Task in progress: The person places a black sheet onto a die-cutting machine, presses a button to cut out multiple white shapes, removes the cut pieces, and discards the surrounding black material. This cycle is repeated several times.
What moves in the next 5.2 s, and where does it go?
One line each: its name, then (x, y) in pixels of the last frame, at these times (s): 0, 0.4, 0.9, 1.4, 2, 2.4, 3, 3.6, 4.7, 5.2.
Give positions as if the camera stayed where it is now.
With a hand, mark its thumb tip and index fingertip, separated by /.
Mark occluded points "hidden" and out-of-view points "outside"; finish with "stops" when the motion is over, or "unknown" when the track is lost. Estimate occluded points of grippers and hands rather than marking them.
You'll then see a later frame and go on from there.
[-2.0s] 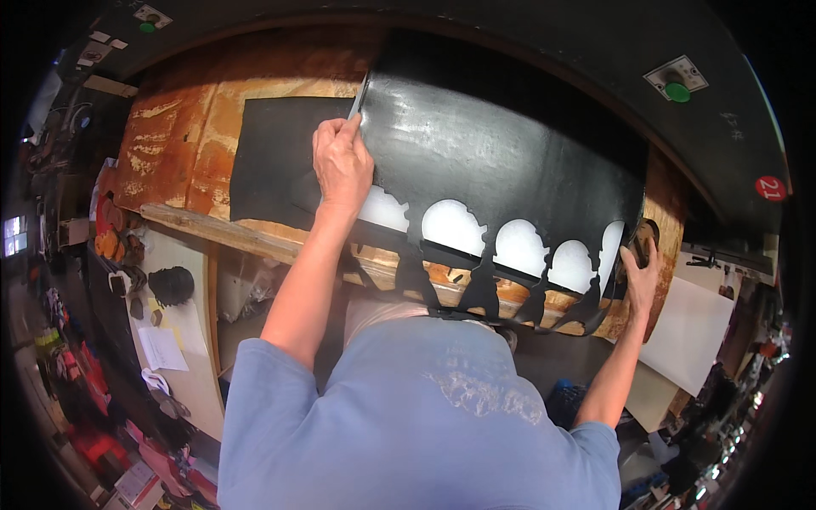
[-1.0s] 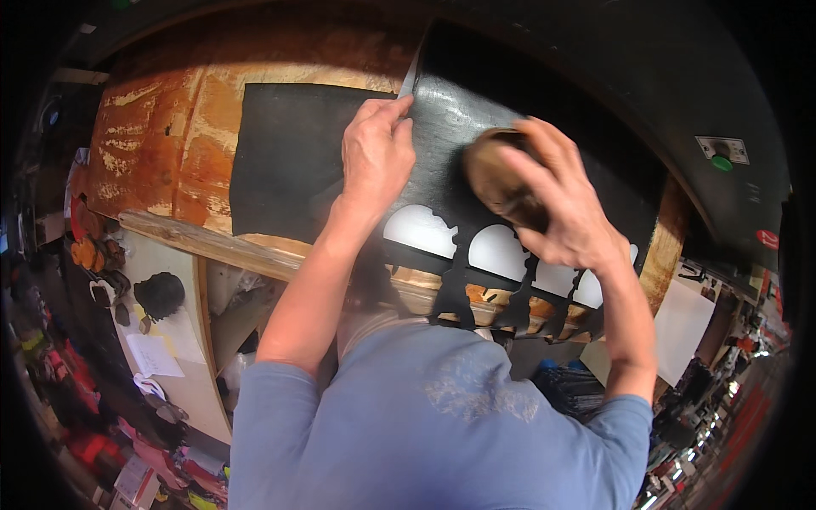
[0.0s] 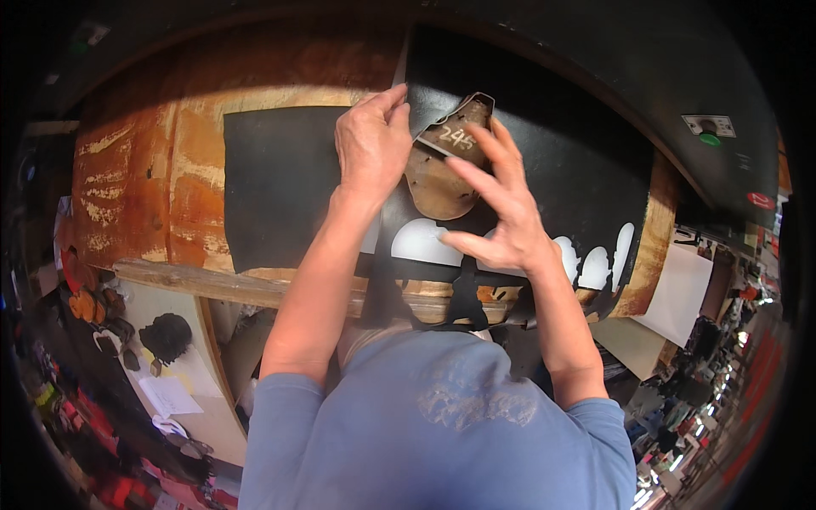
metal cutting die marked 245: (447, 158) (455, 150) (455, 150) (455, 150) (457, 139) (460, 137) hidden hidden (450, 253) (512, 260)
large glossy black sheet with cutouts: (535, 172) (519, 186) (517, 178) (525, 173) (525, 173) (525, 173) (525, 173) (531, 188) (542, 270) (542, 270)
white plastic cutting board: (440, 242) (503, 251) (499, 246) (512, 247) stops
left hand: (403, 107)/(399, 88) (403, 96)/(394, 80) (407, 81)/(403, 70) (404, 168)/(410, 132) (403, 160)/(412, 136) (377, 193)/(385, 172) (412, 240)/(411, 242) (360, 210)/(351, 217) (366, 271)/(365, 237) (380, 278)/(381, 244)
right hand: (448, 233)/(452, 164) (630, 216)/(639, 227) (635, 226)/(629, 242) (483, 226)/(537, 161) (457, 206)/(486, 133) (464, 203)/(507, 134) (660, 235)/(648, 233) (574, 227)/(575, 232) (431, 284)/(457, 224) (486, 285)/(509, 249)

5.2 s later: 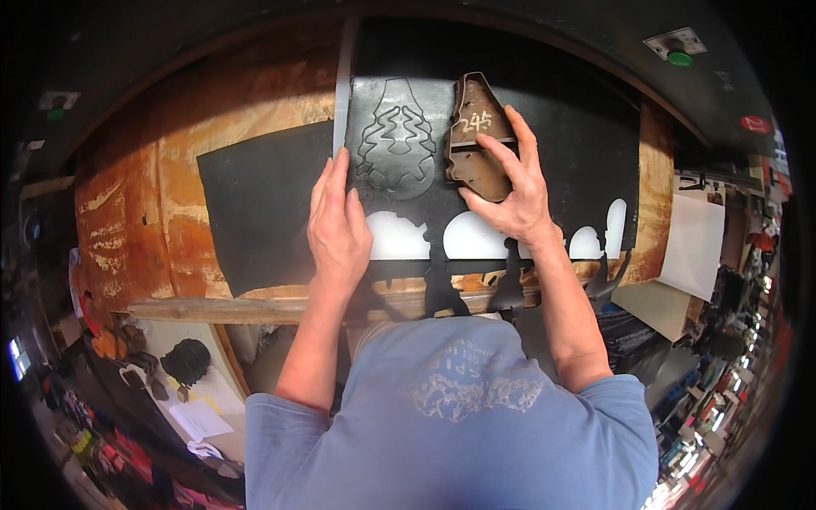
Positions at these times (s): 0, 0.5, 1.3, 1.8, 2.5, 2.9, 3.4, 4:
metal cutting die marked 245: (481, 140) (477, 137) hidden hidden (453, 129) (517, 142) (513, 142) hidden
large glossy black sheet with cutouts: (523, 159) (523, 159) (496, 170) (499, 158) (475, 156) (475, 156) (475, 156) (472, 167)
left hand: (350, 196)/(341, 151) (406, 261)/(408, 257) (431, 218)/(421, 224) (432, 225)/(423, 229) (375, 159)/(372, 130) (383, 157)/(381, 128) (435, 262)/(434, 268) (439, 237)/(430, 240)
right hand: (467, 189)/(477, 135) (465, 184)/(490, 120) (560, 198)/(561, 202) (580, 190)/(575, 195) (443, 175)/(464, 119) (494, 181)/(536, 125) (491, 171)/(532, 114) (614, 176)/(615, 177)

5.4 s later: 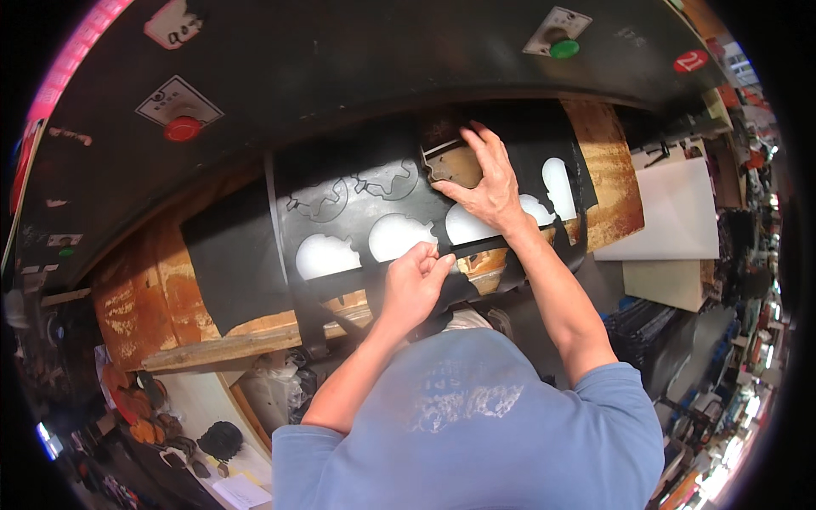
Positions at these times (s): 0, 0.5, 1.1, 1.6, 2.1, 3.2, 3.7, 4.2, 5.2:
metal cutting die marked 245: (450, 153) (405, 160) (488, 143) (480, 147) (496, 150) hidden (459, 155) (481, 167) (498, 140)
large glossy black sheet with cutouts: (427, 191) (416, 179) (422, 168) (422, 168) (418, 192) (448, 194) (418, 195) (410, 170) (421, 181)
left hand: (451, 260)/(437, 271) (399, 291)/(389, 286) (347, 194)/(345, 171) (349, 218)/(349, 199) (392, 264)/(391, 260) (388, 243)/(367, 237) (380, 285)/(363, 276) (383, 191)/(381, 159) (423, 279)/(422, 277)
right hand: (438, 184)/(464, 127) (397, 210)/(412, 157) (473, 185)/(501, 145) (465, 192)/(495, 141) (559, 94)/(559, 108) (503, 213)/(510, 213) (447, 191)/(474, 137) (478, 207)/(499, 150) (494, 177)/(515, 116)

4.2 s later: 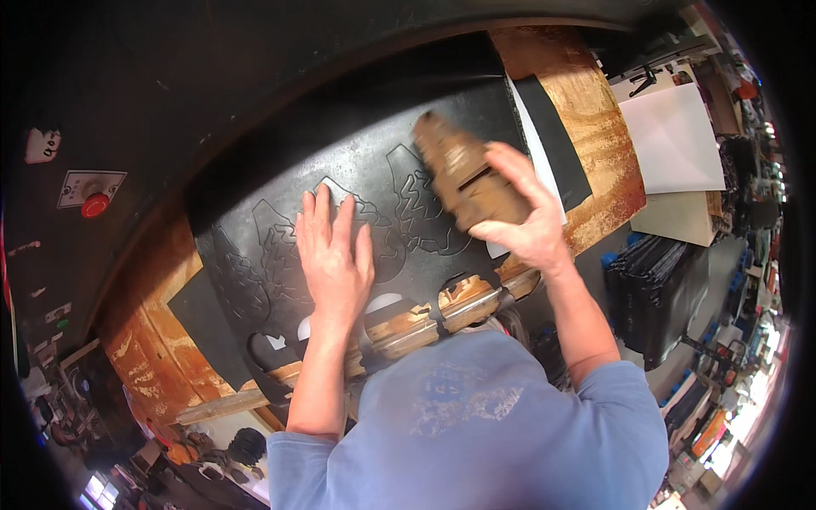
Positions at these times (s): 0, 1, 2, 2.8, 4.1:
metal cutting die marked 245: (468, 178) (490, 140) hidden (490, 184) (490, 184)
large glossy black sheet with cutouts: (383, 198) (399, 211) (438, 258) (397, 238) (301, 236)
left hand: (358, 228)/(345, 195) (421, 318)/(420, 319) (423, 291)/(412, 298) (409, 296)/(401, 305) (209, 271)/(207, 257)
right hand: (470, 235)/(487, 157) (485, 182)/(502, 104) (528, 228)/(536, 234) (513, 228)/(516, 221) (376, 188)/(377, 162)

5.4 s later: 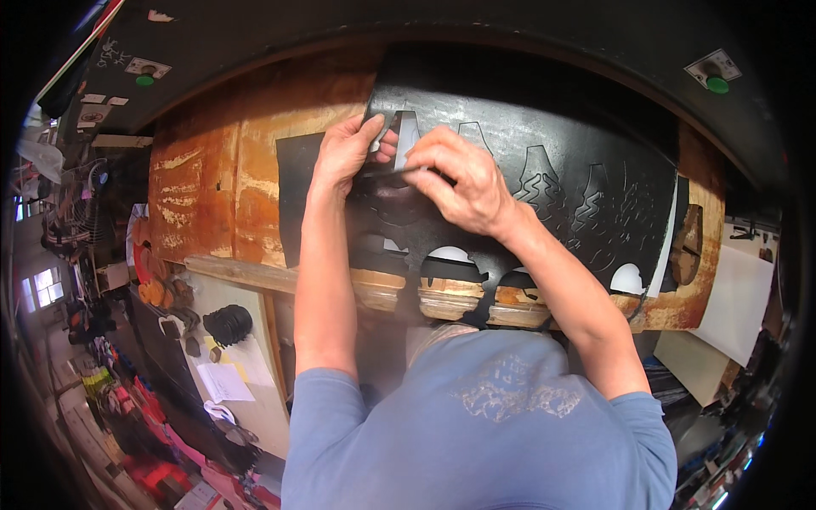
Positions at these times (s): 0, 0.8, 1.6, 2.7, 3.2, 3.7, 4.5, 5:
large glossy black sheet with cutouts: (510, 178) (530, 179) (534, 169) (542, 184) (542, 184) (542, 184) (542, 184) (536, 182)
bunch of black cut pieces: (389, 189) (472, 181) (477, 177) (507, 209) (486, 192) (405, 141) (537, 197) (540, 203)
left hand: (381, 118)/(391, 124) (437, 134)/(426, 127) (467, 133)/(458, 122) (459, 186)/(458, 157) (467, 219)/(474, 192) (417, 171)/(417, 141) (499, 174)/(481, 165) (528, 167)/(513, 151)
right hand: (415, 176)/(413, 166) (479, 137)/(484, 126) (469, 150)/(479, 113) (527, 193)/(523, 178) (501, 161)/(495, 150) (511, 160)/(498, 141) (542, 178)/(554, 153) (545, 189)/(566, 156)

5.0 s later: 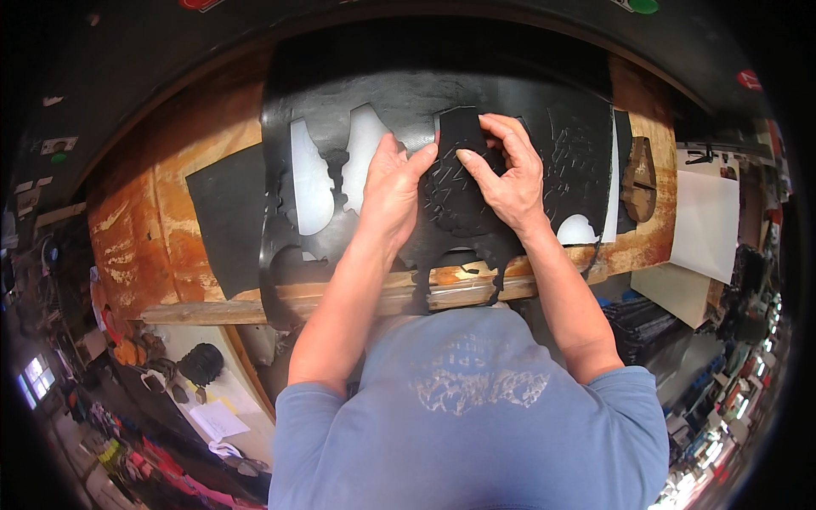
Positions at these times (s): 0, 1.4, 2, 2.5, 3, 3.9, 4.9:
large glossy black sheet with cutouts: (440, 153) (463, 156) (465, 153) (485, 146) (485, 146) (482, 136) (475, 150)
bunch of black cut pieces: (459, 172) (533, 168) (539, 176) (573, 209) (575, 159) (585, 173) (550, 176)
left hand: (432, 138)/(417, 125) (478, 145)/(474, 133) (497, 138)/(498, 141) (458, 159)/(442, 140) (528, 140)/(523, 145) (547, 133)/(548, 131) (530, 191)/(533, 169)
right hand: (461, 156)/(477, 116) (528, 158)/(546, 135) (529, 171)/(542, 137) (574, 200)/(591, 181) (576, 146)/(580, 130) (569, 154)/(572, 126) (619, 164)/(597, 132)

